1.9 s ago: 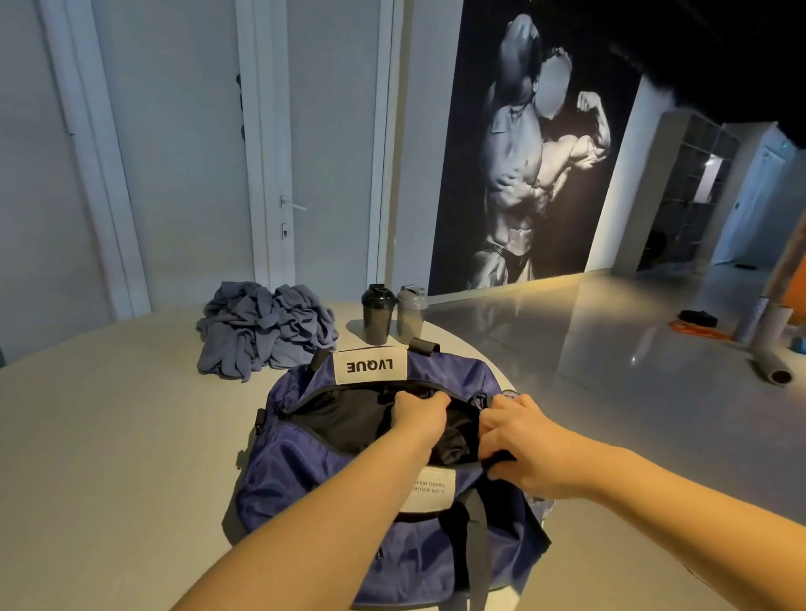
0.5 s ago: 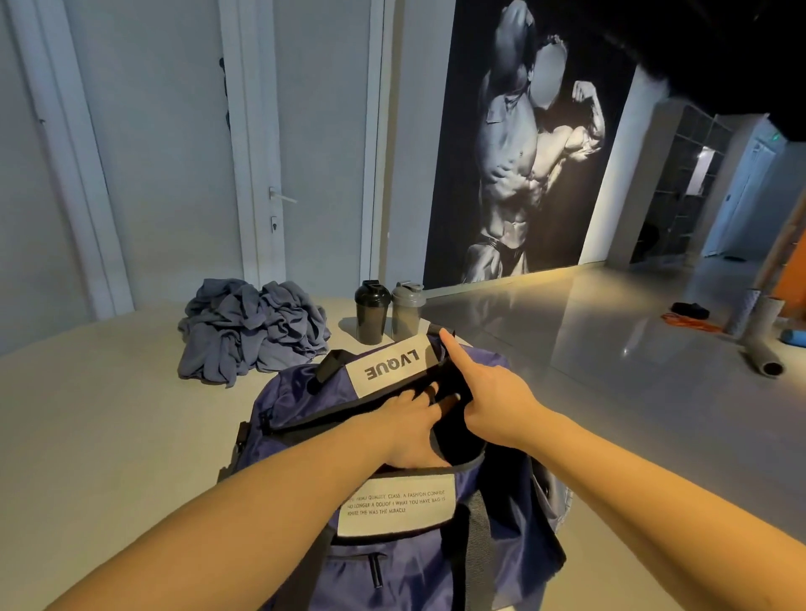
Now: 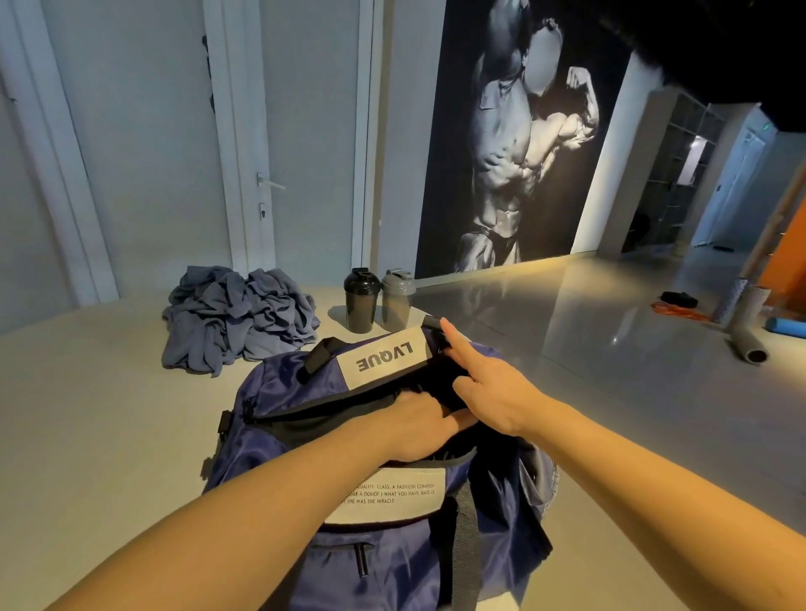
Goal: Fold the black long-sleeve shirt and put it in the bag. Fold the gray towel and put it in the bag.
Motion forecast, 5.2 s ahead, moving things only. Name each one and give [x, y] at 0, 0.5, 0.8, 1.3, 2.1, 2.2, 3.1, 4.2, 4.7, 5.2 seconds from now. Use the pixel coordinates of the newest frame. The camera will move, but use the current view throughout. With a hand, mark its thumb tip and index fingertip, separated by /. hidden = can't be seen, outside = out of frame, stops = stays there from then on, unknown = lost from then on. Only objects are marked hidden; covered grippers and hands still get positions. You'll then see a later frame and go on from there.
purple duffel bag: [384, 476] [395, 466] [396, 454] [418, 427] [428, 429] stops
black long-sleeve shirt: [451, 422] [415, 417] [415, 417] [415, 417] [415, 417] hidden hidden hidden hidden hidden
gray towel: [214, 315] [214, 315] [214, 315] [214, 315] [214, 315] [214, 315] [207, 291] [64, 516] [65, 541] [66, 537]
left hand: [461, 415]/[455, 415] [395, 444]/[394, 408] [251, 527]/[206, 441] [318, 511]/[275, 440] [216, 401]/[206, 399] [198, 386]/[188, 383] [208, 255]/[196, 234] outside/[13, 409] [59, 385]/[73, 358] [35, 411]/[41, 373]
right hand: [459, 380]/[442, 318] [459, 383]/[439, 338] [383, 571]/[411, 488] [391, 485]/[427, 425] [284, 381]/[292, 339] [248, 358]/[255, 322] [217, 227]/[206, 229] [72, 349]/[63, 344] [57, 373]/[54, 380] [135, 376]/[120, 375]

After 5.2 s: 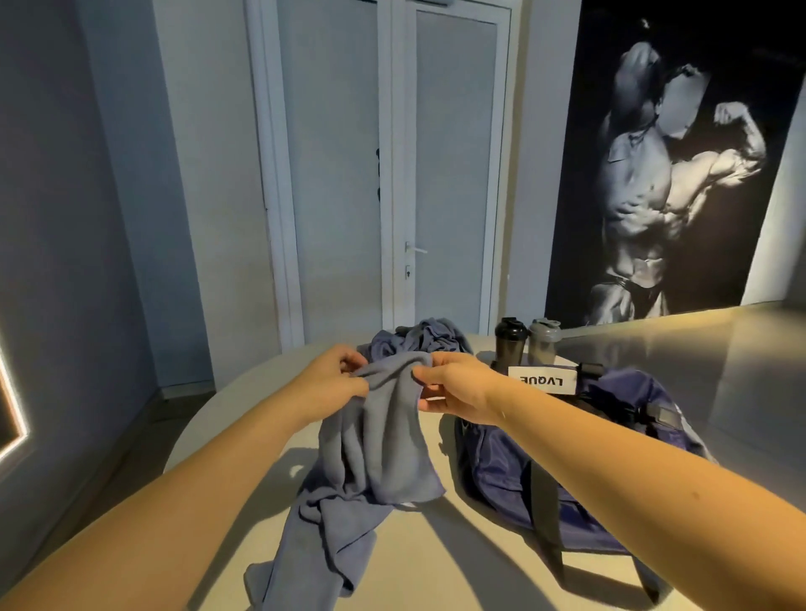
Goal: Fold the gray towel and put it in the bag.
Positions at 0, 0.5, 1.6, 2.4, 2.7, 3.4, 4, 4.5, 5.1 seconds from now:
gray towel: [365, 472] [337, 527] [323, 310] [348, 411] [348, 443] [355, 498] [358, 515] [365, 523] [349, 528]
left hand: [367, 389]/[366, 369] [351, 406]/[354, 412] [215, 111]/[205, 135] [259, 314]/[255, 321] [269, 365]/[266, 371] [285, 428]/[285, 438] [319, 549]/[317, 542] outside/[373, 591] [249, 566]/[256, 563]
right hand: [413, 375]/[404, 374] [387, 485]/[395, 477] [435, 118]/[431, 140] [385, 277]/[397, 291] [386, 337]/[389, 341] [387, 401]/[385, 411] [425, 506]/[406, 499] [419, 543]/[404, 527] [433, 512]/[417, 497]

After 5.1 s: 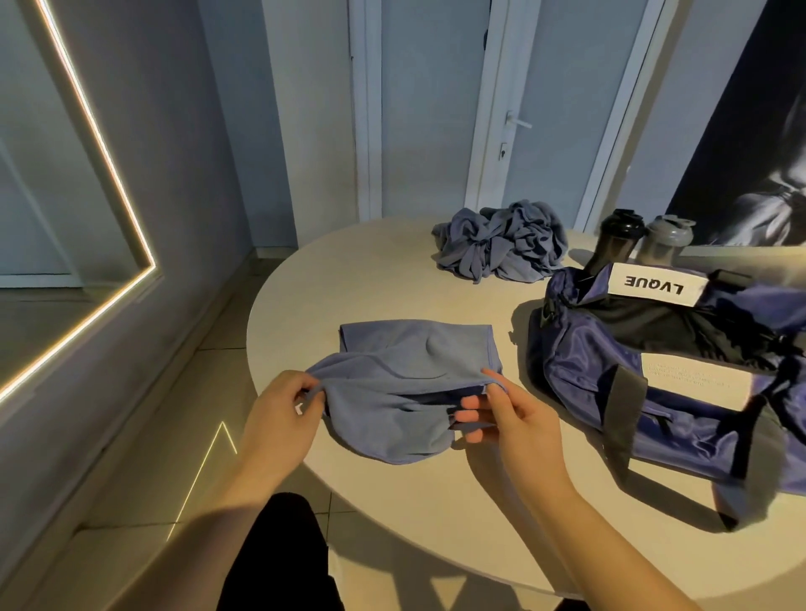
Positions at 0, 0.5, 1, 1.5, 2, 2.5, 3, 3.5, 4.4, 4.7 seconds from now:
gray towel: [409, 384] [405, 384] [409, 387] [417, 396] [418, 403] [420, 402] [421, 396] [425, 399] [412, 399] [416, 395]
left hand: [319, 395]/[324, 394] [316, 406]/[321, 398] [329, 414]/[337, 398] [320, 360]/[335, 353] [333, 446]/[341, 445] [331, 448]/[336, 443] [335, 401]/[342, 409] [360, 423]/[349, 410] [331, 443]/[327, 451] [327, 411]/[327, 414]
right hand: [497, 389]/[482, 372] [439, 440]/[423, 404] [507, 416]/[475, 401] [527, 368]/[505, 370] [517, 468]/[515, 433] [521, 455]/[506, 440] [539, 418]/[523, 399] [526, 442]/[520, 383] [502, 402]/[499, 410] [511, 400]/[507, 400]

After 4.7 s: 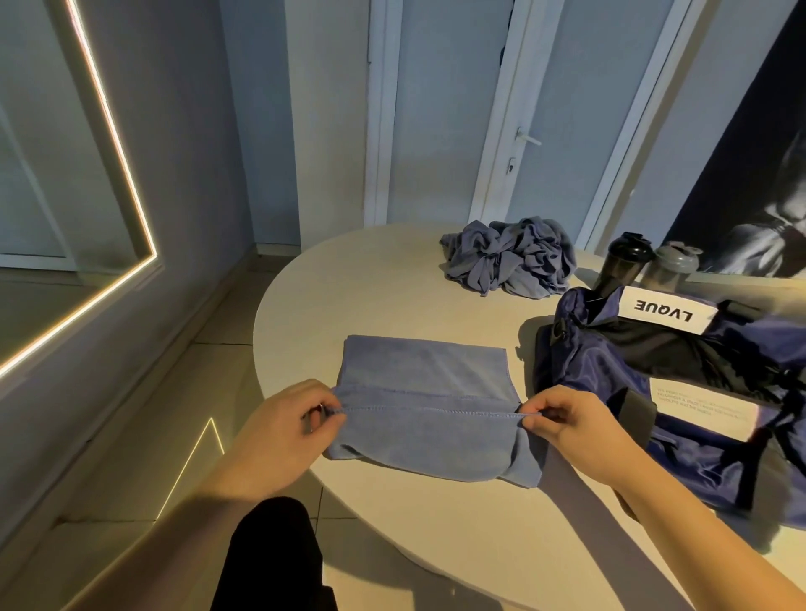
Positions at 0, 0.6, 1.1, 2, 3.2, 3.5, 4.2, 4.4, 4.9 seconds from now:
gray towel: [428, 407] [442, 332] [430, 283] [393, 282] [412, 321] [412, 241] [410, 386] [411, 392] [411, 396]
left hand: [338, 418]/[339, 422] [336, 261]/[335, 263] [290, 85]/[290, 89] [291, 89]/[289, 105] [304, 165]/[309, 163] [316, 131]/[322, 129] [294, 447]/[295, 444] [307, 458]/[296, 454] [385, 331]/[382, 329]
right hand: [522, 417]/[518, 418] [566, 292]/[558, 290] [618, 122]/[614, 121] [561, 225]/[556, 226] [545, 187]/[543, 199] [540, 159]/[538, 167] [508, 461]/[511, 460] [502, 480]/[510, 476] [430, 337]/[440, 336]

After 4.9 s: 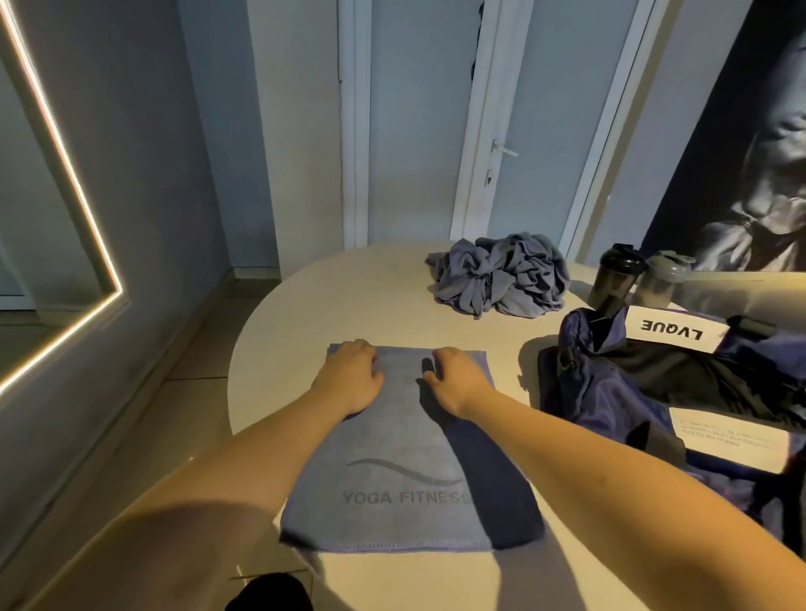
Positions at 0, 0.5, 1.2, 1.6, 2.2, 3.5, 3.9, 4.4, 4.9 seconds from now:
gray towel: [409, 441] [411, 447] [413, 441] [421, 454] [420, 482] [400, 413] [402, 414] [396, 415] [392, 414]
left hand: [376, 370]/[372, 366] [385, 373]/[364, 343] [398, 509]/[381, 451] [317, 555]/[334, 515] [277, 543]/[301, 525] [324, 356]/[320, 363] [343, 362]/[339, 349] [367, 384]/[361, 360] [454, 472]/[433, 414]
right hand: [426, 373]/[436, 370] [432, 363]/[455, 347] [459, 491]/[465, 441] [502, 561]/[504, 534] outside/[497, 555] [474, 375]/[481, 392] [480, 375]/[477, 379] [430, 404]/[436, 374] [459, 396]/[456, 378]

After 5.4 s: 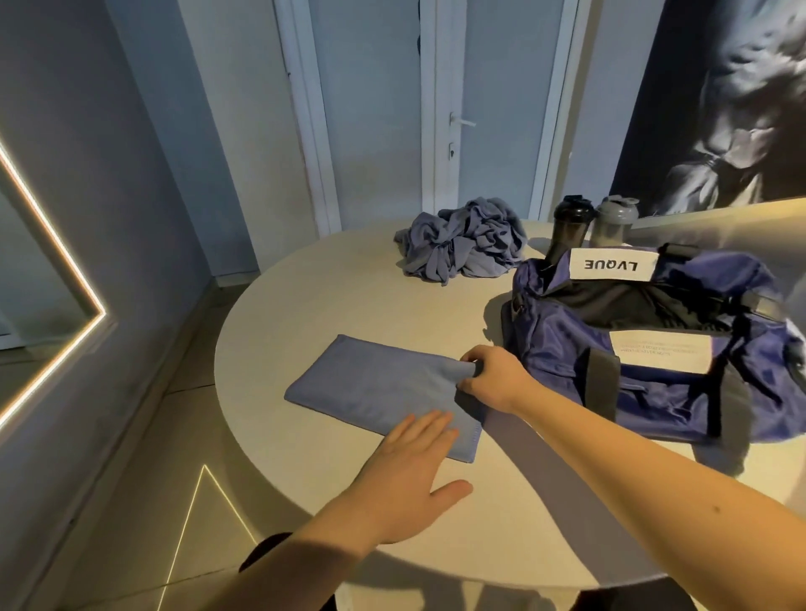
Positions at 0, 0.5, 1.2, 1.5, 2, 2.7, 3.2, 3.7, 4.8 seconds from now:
purple duffel bag: [657, 343] [657, 343] [657, 343] [657, 343] [657, 343] [657, 343] [657, 343] [657, 343] [626, 353]
gray towel: [384, 391] [412, 452] [408, 464] [403, 454] [396, 420] [389, 428] [397, 435] [414, 422] [666, 299]
left hand: [469, 478]/[457, 418] [418, 558]/[425, 525] [386, 538]/[407, 522] [376, 446]/[373, 443] [348, 388]/[351, 395] [377, 418]/[367, 385] [384, 416]/[361, 398] [409, 409]/[389, 394] [675, 292]/[651, 284]
right hand: [464, 384]/[464, 371] [491, 480]/[495, 423] [499, 524]/[489, 506] [472, 438]/[467, 438] [421, 369]/[429, 382] [395, 402]/[400, 388] [447, 438]/[472, 413] [440, 424]/[461, 401] [743, 364]/[703, 338]

